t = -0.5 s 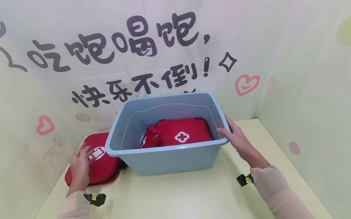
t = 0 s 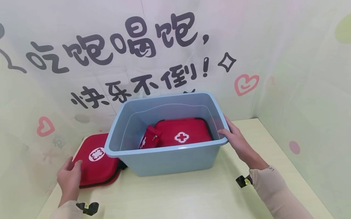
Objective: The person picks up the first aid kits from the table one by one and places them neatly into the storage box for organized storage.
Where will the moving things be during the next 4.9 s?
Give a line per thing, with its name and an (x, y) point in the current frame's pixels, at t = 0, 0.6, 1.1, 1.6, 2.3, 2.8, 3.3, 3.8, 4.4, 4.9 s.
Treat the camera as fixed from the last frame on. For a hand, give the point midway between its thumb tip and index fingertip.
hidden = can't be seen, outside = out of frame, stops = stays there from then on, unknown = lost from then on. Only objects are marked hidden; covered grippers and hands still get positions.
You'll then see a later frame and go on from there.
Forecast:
red hard-shell first aid kit with round white emblem: (94, 159) (94, 159) (94, 159) (94, 159) (94, 157) (94, 156) (92, 156) (86, 153) (76, 145) (67, 139)
left hand: (69, 157) (65, 167) (65, 174) (68, 172) (65, 168) (65, 166) (63, 165) (56, 166) (46, 163) (37, 161)

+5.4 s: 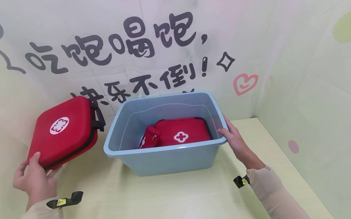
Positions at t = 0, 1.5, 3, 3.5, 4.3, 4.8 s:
red hard-shell first aid kit with round white emblem: (61, 131) (94, 106) (162, 109) (171, 113) (179, 119) (185, 127)
left hand: (30, 156) (60, 126) (125, 115) (137, 118) (148, 122) (138, 114)

